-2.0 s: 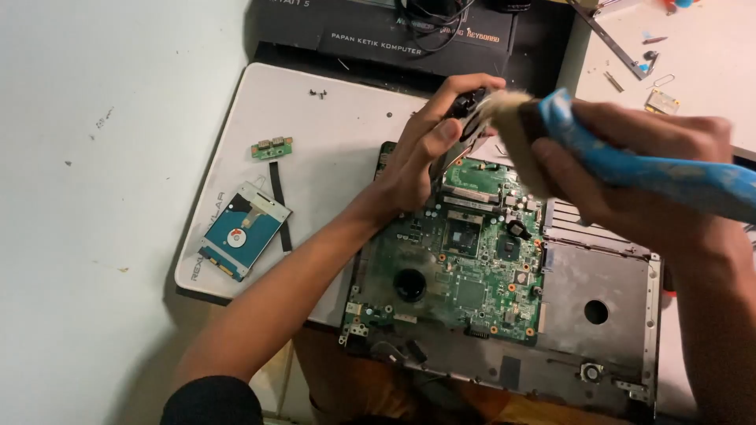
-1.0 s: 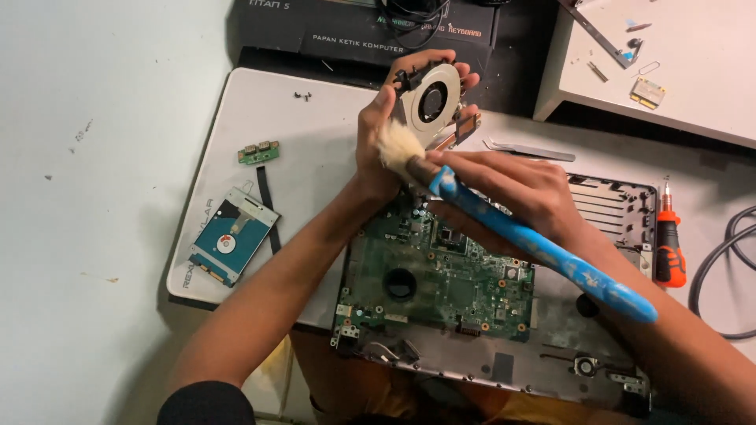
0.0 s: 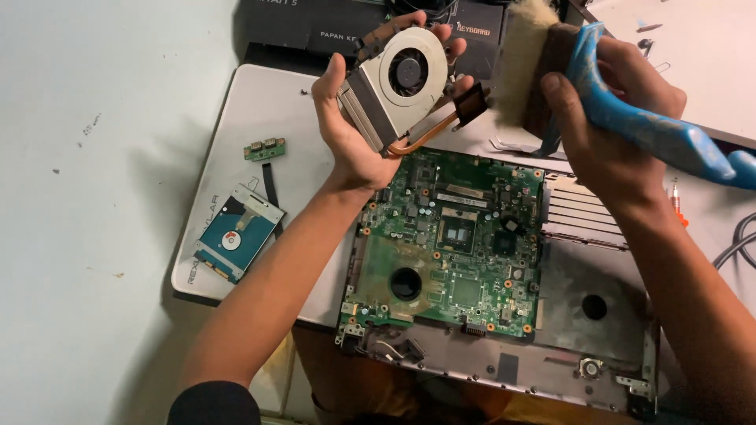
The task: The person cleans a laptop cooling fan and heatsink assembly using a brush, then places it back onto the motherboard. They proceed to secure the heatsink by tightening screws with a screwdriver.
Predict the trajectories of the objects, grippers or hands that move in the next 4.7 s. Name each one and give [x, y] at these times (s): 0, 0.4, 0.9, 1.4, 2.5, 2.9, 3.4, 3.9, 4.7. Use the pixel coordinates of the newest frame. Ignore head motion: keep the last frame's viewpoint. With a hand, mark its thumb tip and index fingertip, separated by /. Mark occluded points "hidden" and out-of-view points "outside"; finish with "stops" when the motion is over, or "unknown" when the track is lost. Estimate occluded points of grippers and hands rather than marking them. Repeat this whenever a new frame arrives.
laptop cooling fan with heatsink: [399, 87] [406, 98] [425, 103] [438, 96] [446, 116] [443, 115] [445, 114] [443, 111] [446, 120]
blue-handled paintbrush: [620, 118] [581, 163] [573, 166] [540, 198] [573, 183] [548, 193] [556, 194] [571, 159] [584, 134]
left hand: [334, 61]/[418, 25] [370, 69]/[436, 35] [372, 78]/[445, 45] [370, 77]/[456, 59] [428, 124]/[468, 65] [419, 117]/[465, 62] [424, 123]/[463, 62] [427, 119]/[463, 60] [454, 151]/[473, 69]
right hand: [556, 80]/[572, 48] [500, 135]/[518, 78] [508, 121]/[536, 62] [450, 186]/[467, 110] [489, 150]/[497, 100] [473, 158]/[477, 116] [480, 173]/[467, 133] [483, 141]/[492, 101] [513, 124]/[509, 90]

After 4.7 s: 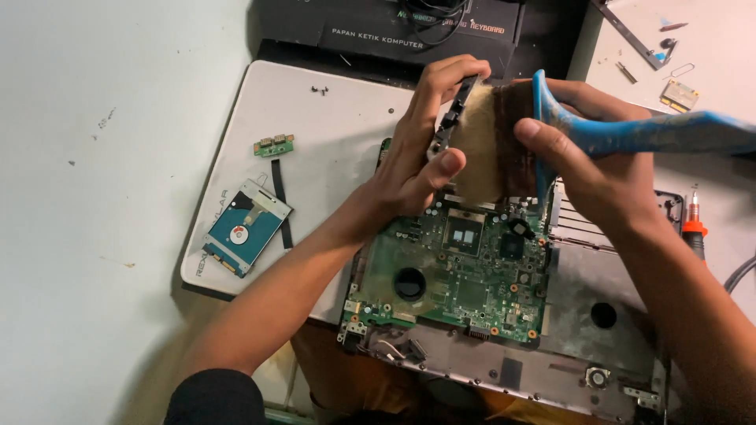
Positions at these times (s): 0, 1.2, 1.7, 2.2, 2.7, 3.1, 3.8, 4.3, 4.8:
blue-handled paintbrush: [597, 137] [571, 191] [594, 163] [614, 141] [593, 174] [597, 170] [593, 174] [599, 175] [583, 195]
left hand: [459, 152]/[482, 68] [427, 117]/[473, 55] [433, 118]/[480, 63] [453, 149]/[484, 69] [448, 147]/[480, 68] [453, 151]/[489, 74] [448, 144]/[488, 76] [452, 144]/[490, 75] [441, 146]/[478, 70]
right hand: [523, 125]/[520, 90] [484, 196]/[470, 147] [513, 142]/[515, 107] [525, 129]/[527, 99] [503, 153]/[504, 99] [510, 159]/[505, 119] [503, 152]/[510, 102] [500, 155]/[507, 105] [483, 162]/[480, 120]

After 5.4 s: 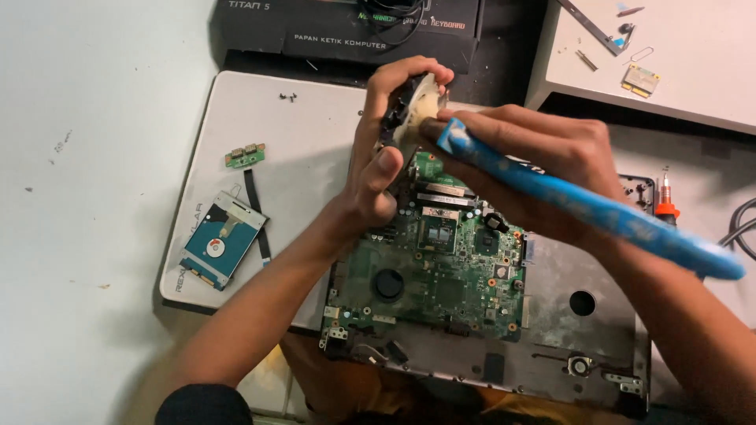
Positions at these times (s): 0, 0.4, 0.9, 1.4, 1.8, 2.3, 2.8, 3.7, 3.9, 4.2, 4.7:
laptop cooling fan with heatsink: [409, 120] [415, 122] [409, 121] [418, 122] [416, 122] [393, 107] [397, 123] [418, 56] [415, 54] [445, 70] [462, 74]
blue-handled paintbrush: [549, 191] [565, 178] [537, 195] [539, 179] [563, 179] [606, 140] [557, 168] [646, 63] [645, 74] [579, 133] [591, 135]
left hand: [393, 153]/[428, 68] [400, 151]/[439, 71] [391, 149]/[427, 69] [403, 137]/[442, 71] [393, 133]/[440, 69] [330, 68]/[423, 44] [356, 77]/[442, 64] [372, 55]/[378, 55] [372, 53]/[373, 52] [431, 90]/[449, 52] [432, 96]/[446, 57]
right hand: [446, 165]/[436, 119] [465, 158]/[455, 111] [447, 175]/[434, 127] [466, 148]/[454, 115] [472, 149]/[462, 114] [518, 118]/[536, 52] [467, 142]/[474, 92] [590, 34]/[597, 26] [596, 40]/outside [495, 105]/[520, 56] [498, 128]/[504, 76]

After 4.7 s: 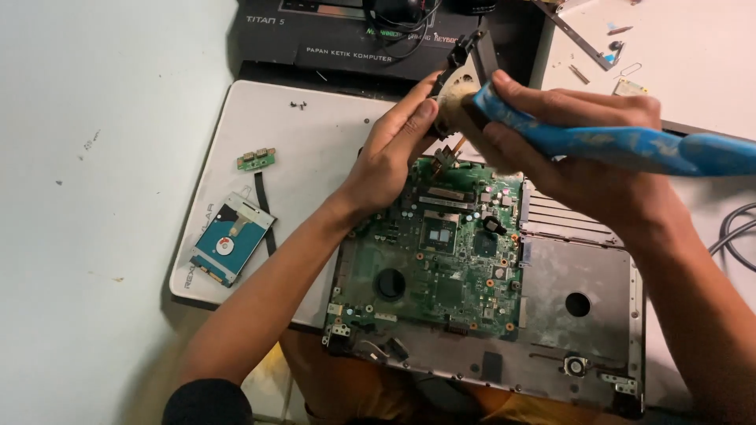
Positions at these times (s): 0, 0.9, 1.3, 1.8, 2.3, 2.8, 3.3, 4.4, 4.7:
laptop cooling fan with heatsink: [461, 85] [455, 92] [457, 90] [441, 82] [443, 82] [448, 87] [434, 84] [450, 108] [449, 108]
blue-handled paintbrush: [579, 141] [538, 156] [548, 156] [540, 115] [548, 158] [484, 181] [514, 156] [629, 86] [627, 83]
left hand: [432, 104]/[445, 70] [432, 108]/[451, 69] [429, 100]/[439, 64] [410, 88]/[418, 55] [410, 86]/[419, 59] [411, 95]/[422, 66] [401, 85]/[405, 62] [407, 89]/[426, 76] [411, 90]/[431, 82]
right hand: [493, 134]/[499, 86] [471, 122]/[483, 83] [509, 148]/[482, 123] [506, 99]/[508, 58] [470, 150]/[471, 100] [444, 162]/[446, 115] [484, 124]/[485, 81] [582, 62]/[603, 10] [579, 76]/[596, 22]

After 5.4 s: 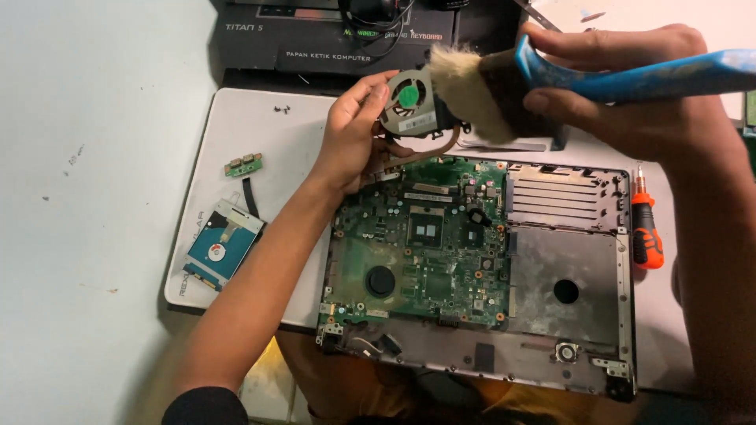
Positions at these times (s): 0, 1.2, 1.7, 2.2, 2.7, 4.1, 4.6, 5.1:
laptop cooling fan with heatsink: [418, 104] [394, 122] [427, 108] [385, 132] [388, 141] [404, 151] [403, 143] [385, 127]
blue-handled paintbrush: [585, 85] [535, 131] [581, 84] [536, 130] [537, 163] [539, 164] [522, 190] [481, 201]
left hand: [387, 86]/[402, 79] [387, 92]/[412, 84] [393, 93]/[405, 76] [353, 89]/[418, 147] [355, 107]/[451, 118] [394, 113]/[456, 150] [388, 105]/[456, 146] [366, 82]/[435, 130]
right hand: [532, 103]/[535, 35] [456, 117]/[455, 62] [517, 70]/[508, 20] [466, 120]/[463, 76] [455, 156]/[443, 112] [467, 159]/[459, 114] [439, 170]/[425, 122] [437, 183]/[417, 128]

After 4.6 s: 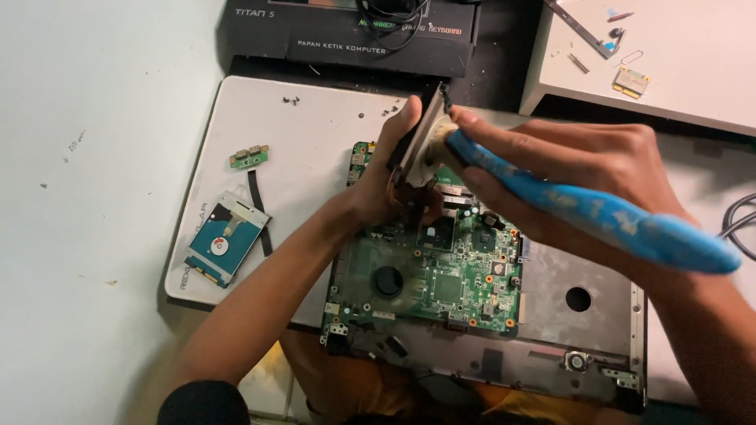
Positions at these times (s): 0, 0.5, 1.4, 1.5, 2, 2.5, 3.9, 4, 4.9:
laptop cooling fan with heatsink: [423, 142] [407, 124] [409, 124] [420, 128] [402, 125] [414, 128] [420, 124] [420, 124] [412, 121]
blue-handled paintbrush: [555, 198] [510, 208] [551, 172] [527, 173] [514, 193] [544, 171] [565, 115] [567, 114] [485, 225]
left hand: [412, 101]/[476, 146] [391, 75]/[459, 129] [395, 100]/[462, 101] [403, 108]/[447, 125] [385, 103]/[472, 92] [393, 102]/[473, 97] [398, 94]/[470, 92] [398, 91]/[457, 98] [374, 101]/[469, 81]
right hand: [466, 173]/[455, 122] [461, 187]/[447, 127] [464, 168]/[457, 132] [457, 155]/[453, 113] [444, 172]/[441, 134] [468, 179]/[458, 141] [497, 117]/[498, 84] [496, 105]/[507, 68] [413, 228]/[401, 188]

